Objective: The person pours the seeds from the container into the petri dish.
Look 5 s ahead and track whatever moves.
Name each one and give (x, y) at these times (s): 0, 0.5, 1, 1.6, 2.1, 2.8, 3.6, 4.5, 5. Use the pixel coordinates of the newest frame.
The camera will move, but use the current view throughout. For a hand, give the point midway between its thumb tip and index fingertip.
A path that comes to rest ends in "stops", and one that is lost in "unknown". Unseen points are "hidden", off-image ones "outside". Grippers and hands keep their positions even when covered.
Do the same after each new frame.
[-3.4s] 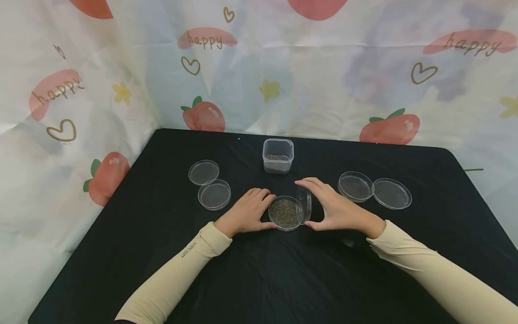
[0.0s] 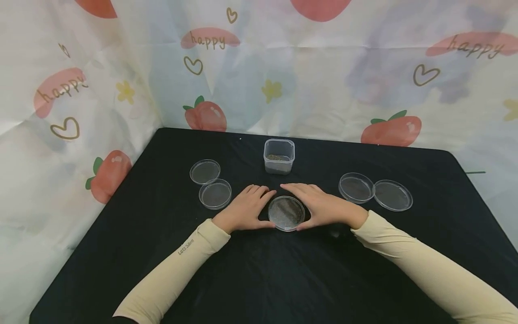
left hand: (284, 208) (253, 194) (228, 186) (223, 193) (222, 194) (222, 194) (222, 193) (225, 195) (227, 195)
right hand: (298, 207) (308, 174) (304, 147) (299, 151) (296, 156) (294, 155) stops

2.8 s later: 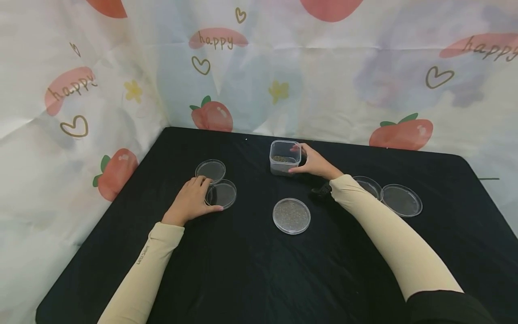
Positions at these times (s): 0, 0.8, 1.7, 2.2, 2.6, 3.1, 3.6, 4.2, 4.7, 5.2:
square plastic seed container: (285, 157) (286, 158) (284, 158) (282, 158) (277, 155) (262, 153) (249, 158) (242, 161) (239, 162) (237, 162)
right hand: (300, 157) (300, 157) (301, 158) (299, 157) (292, 156) (280, 153) (267, 156) (259, 158) (257, 158) (254, 159)

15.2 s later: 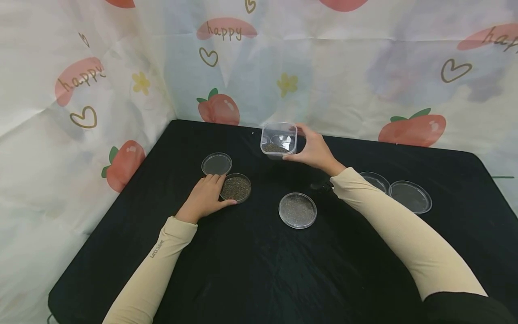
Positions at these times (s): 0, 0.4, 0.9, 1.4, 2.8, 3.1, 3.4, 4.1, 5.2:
square plastic seed container: (278, 140) (301, 145) (311, 149) (316, 150) stops
right hand: (296, 143) (318, 146) (327, 149) (331, 148) (243, 171) (245, 181) (247, 185) stops

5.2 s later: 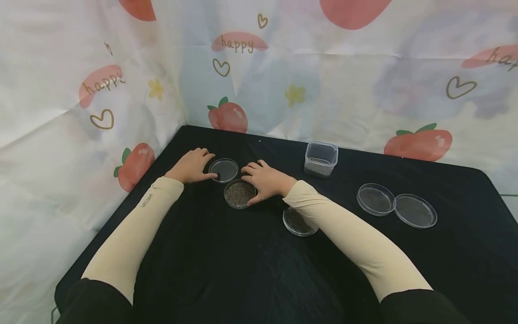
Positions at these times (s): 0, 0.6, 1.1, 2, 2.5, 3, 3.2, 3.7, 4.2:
clear petri dish lid: (223, 170) (223, 171) (224, 171) (216, 175) (221, 178) (234, 184) (237, 190) stops
left hand: (225, 166) (231, 170) (230, 171) (223, 175) (231, 178) (246, 186) (251, 189) (256, 193) (257, 194)
right hand: (254, 191) (254, 192) (254, 192) (254, 192) (255, 192) (260, 190) (260, 190) (265, 190) (267, 190)

